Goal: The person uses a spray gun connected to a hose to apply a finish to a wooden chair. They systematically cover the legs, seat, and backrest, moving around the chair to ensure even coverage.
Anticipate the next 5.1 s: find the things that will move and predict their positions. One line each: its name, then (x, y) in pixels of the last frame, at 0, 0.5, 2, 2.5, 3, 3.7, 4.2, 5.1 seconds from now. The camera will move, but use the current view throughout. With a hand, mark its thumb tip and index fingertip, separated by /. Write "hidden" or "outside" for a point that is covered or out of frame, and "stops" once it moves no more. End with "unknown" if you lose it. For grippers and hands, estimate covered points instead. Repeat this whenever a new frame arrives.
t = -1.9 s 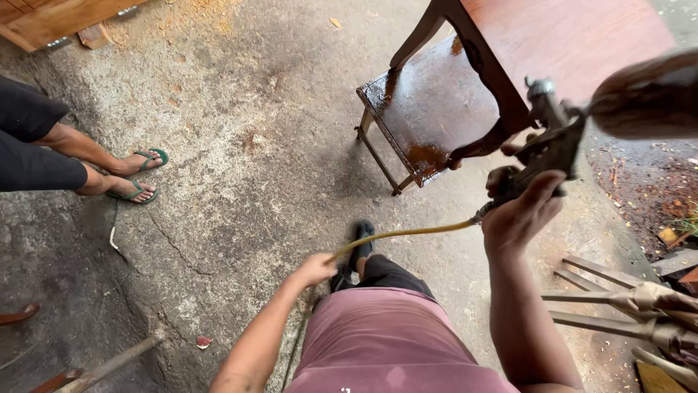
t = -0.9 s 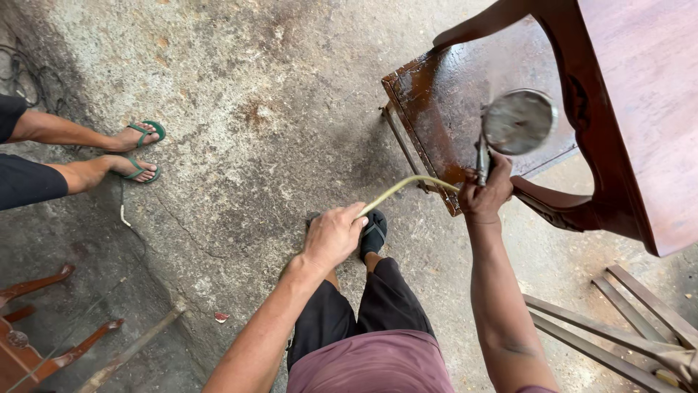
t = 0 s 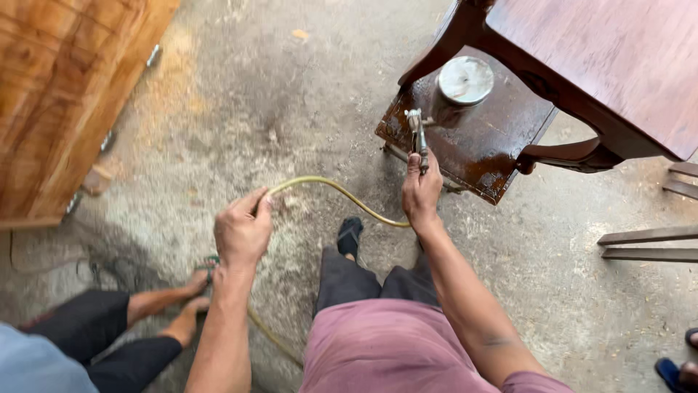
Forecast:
metal spray gun with cup: (438, 111) (467, 120) (542, 183) (483, 160) (493, 183) (508, 179) (503, 247) (656, 280)
long yellowish air hose: (333, 183) (335, 194) (368, 184) (382, 201) (369, 144) (379, 137) (413, 208) (494, 249)
left hand: (269, 202)/(265, 193) (264, 211)/(266, 200) (291, 178)/(296, 171) (326, 201)/(333, 191) (312, 135)/(322, 130) (314, 125)/(323, 122) (352, 185)/(355, 179) (402, 250)/(399, 242)
right hand: (413, 161)/(421, 153) (430, 164)/(436, 169) (473, 198)/(486, 195) (439, 177)/(463, 191) (449, 174)/(460, 184) (451, 173)/(466, 190) (464, 248)/(488, 253) (600, 291)/(624, 276)

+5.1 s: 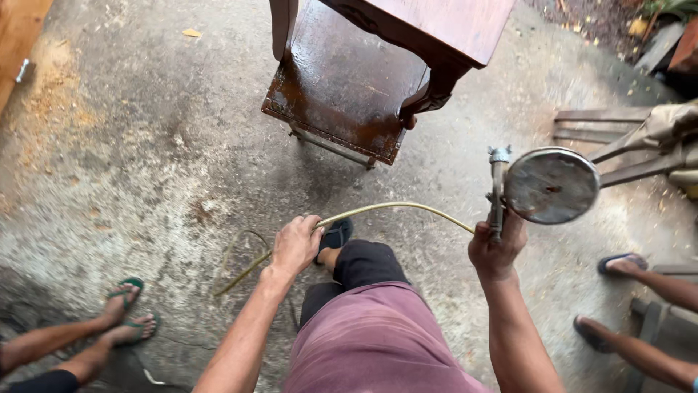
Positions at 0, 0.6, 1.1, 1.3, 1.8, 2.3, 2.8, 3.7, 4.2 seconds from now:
metal spray gun with cup: (521, 191) (484, 107) (443, 83) (436, 100) (467, 72) (556, 68) (524, 68) outside (505, 38)
long yellowish air hose: (395, 203) (439, 185) (448, 169) (456, 171) (447, 170) (467, 179) (460, 178) (500, 96) (496, 118)
left hand: (322, 228)/(319, 221) (412, 214)/(406, 208) (456, 208)/(445, 200) (458, 206)/(447, 199) (458, 221)/(445, 213) (420, 238)/(408, 229) (424, 228)/(413, 219) (487, 174)/(473, 168) (478, 170)/(466, 165)
right hand: (481, 214)/(500, 195) (483, 139)/(481, 133) (452, 106)/(447, 116) (455, 122)/(451, 122) (472, 93)/(460, 108) (583, 101)/(534, 117) (535, 113)/(507, 123) outside (549, 76)/(523, 71)

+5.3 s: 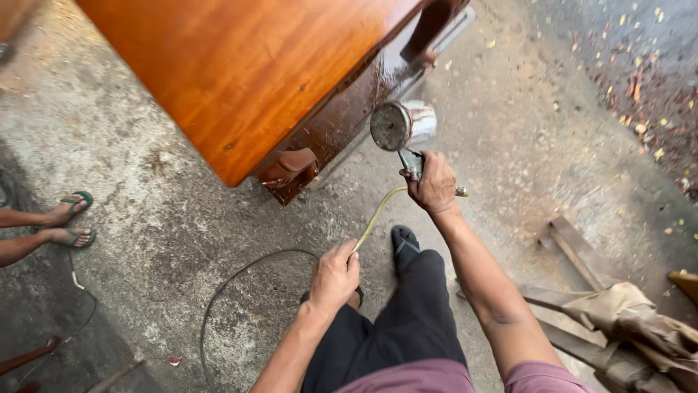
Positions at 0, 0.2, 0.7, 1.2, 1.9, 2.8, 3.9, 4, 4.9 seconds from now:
metal spray gun with cup: (408, 142) (411, 130) (438, 106) (473, 98) (373, 135) (392, 101) (396, 124) (393, 127) (418, 155)
long yellowish air hose: (382, 205) (370, 189) (370, 170) (371, 163) (385, 203) (408, 201) (403, 224) (404, 226) (369, 200)
left hand: (355, 253)/(354, 239) (348, 239)/(347, 227) (350, 229)/(351, 215) (345, 238)/(345, 223) (362, 238)/(359, 225) (360, 241)/(354, 229) (357, 247)/(350, 236) (359, 247)/(354, 236) (354, 245)/(347, 230)
right hand: (403, 169)/(423, 151) (401, 164)/(414, 149) (413, 137)/(429, 130) (441, 140)/(450, 129) (392, 152)/(396, 163) (407, 77)/(390, 105) (426, 119)/(405, 146) (415, 121)/(400, 151) (410, 190)/(416, 181)

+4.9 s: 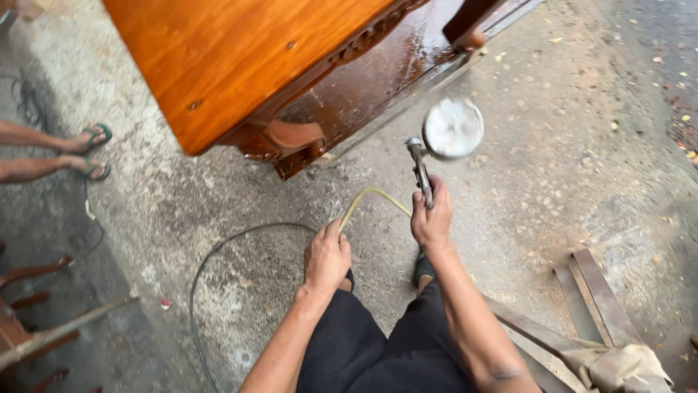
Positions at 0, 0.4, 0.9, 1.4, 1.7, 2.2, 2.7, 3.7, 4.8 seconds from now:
metal spray gun with cup: (434, 147) (541, 121) (642, 93) (611, 46) (624, 62) (510, 3) (356, 162) outside outside
long yellowish air hose: (369, 190) (396, 184) (406, 206) (399, 203) (416, 220) (404, 220) (357, 221) outside outside
left hand: (343, 236)/(339, 218) (349, 233)/(346, 215) (318, 251)/(314, 224) (334, 267)/(327, 241) (333, 272)/(326, 248) (326, 256)/(323, 233) (338, 243)/(337, 226) (588, 83)/(561, 77) outside
right hand: (416, 187)/(427, 178) (512, 148)/(502, 155) (655, 132)/(571, 136) (628, 64)/(560, 90) (604, 103)/(562, 121) (511, 103)/(523, 121) (399, 247)/(419, 221) outside outside

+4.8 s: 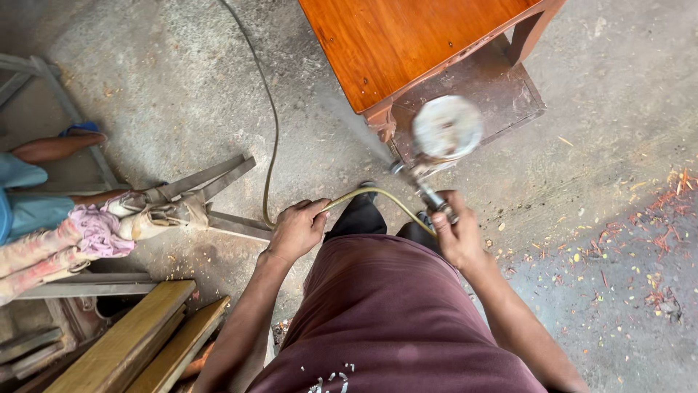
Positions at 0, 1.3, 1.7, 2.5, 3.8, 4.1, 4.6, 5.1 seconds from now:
metal spray gun with cup: (431, 162) (471, 119) (438, 117) (454, 140) (460, 168) (536, 149) (505, 122) (520, 114)
long yellowish air hose: (373, 190) (378, 200) (363, 204) (351, 198) (353, 209) (408, 176) (447, 169) (446, 185)
left hand: (326, 213)/(329, 200) (315, 220)/(316, 203) (311, 227)/(313, 209) (301, 229)/(304, 213) (300, 229)/(301, 215) (346, 216)/(346, 202) (402, 215)/(403, 192) (402, 212)/(399, 197)
right hand: (435, 215)/(436, 202) (487, 151)/(457, 161) (449, 121)/(432, 142) (447, 153)/(436, 164) (447, 192)/(431, 201) (493, 196)/(503, 182) (487, 149)/(518, 132) (508, 151)/(518, 153)

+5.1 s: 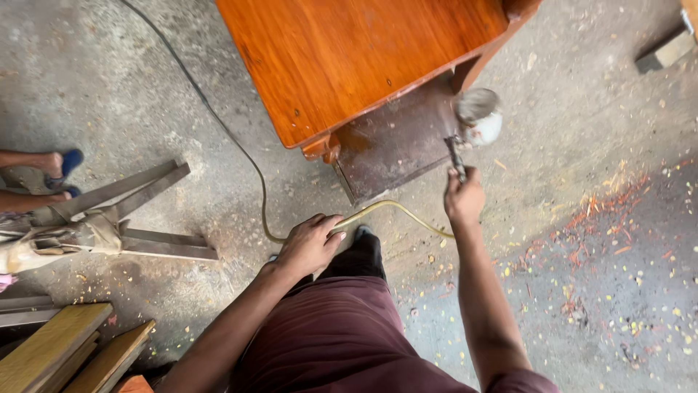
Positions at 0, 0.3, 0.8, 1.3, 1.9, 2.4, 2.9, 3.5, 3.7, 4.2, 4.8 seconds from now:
metal spray gun with cup: (467, 133) (605, 170) (515, 204) (402, 222) (354, 306) (339, 311) (331, 307) (321, 281) (326, 292) (316, 286) (310, 255)
long yellowish air hose: (390, 203) (408, 191) (307, 171) (255, 124) (290, 189) (284, 189) (279, 185) (262, 176) (268, 182) (261, 179) (248, 166)
left hand: (342, 234)/(341, 216) (313, 225)/(311, 215) (221, 155)/(216, 139) (194, 71)/(198, 55) (267, 105)/(294, 90) (258, 113)/(294, 93) (258, 132)/(295, 110) (273, 126)/(306, 97) (267, 117)/(304, 92) (277, 116)/(311, 95) (269, 114)/(291, 84)
right hand: (453, 171)/(462, 172) (564, 221)/(560, 207) (529, 228)/(512, 214) (390, 242)/(403, 236) (328, 324)/(332, 327) (313, 330)/(339, 319) (297, 318)/(337, 314) (261, 290)/(338, 293) (276, 301)/(343, 298) (270, 291)/(339, 294) (267, 260)/(327, 261)

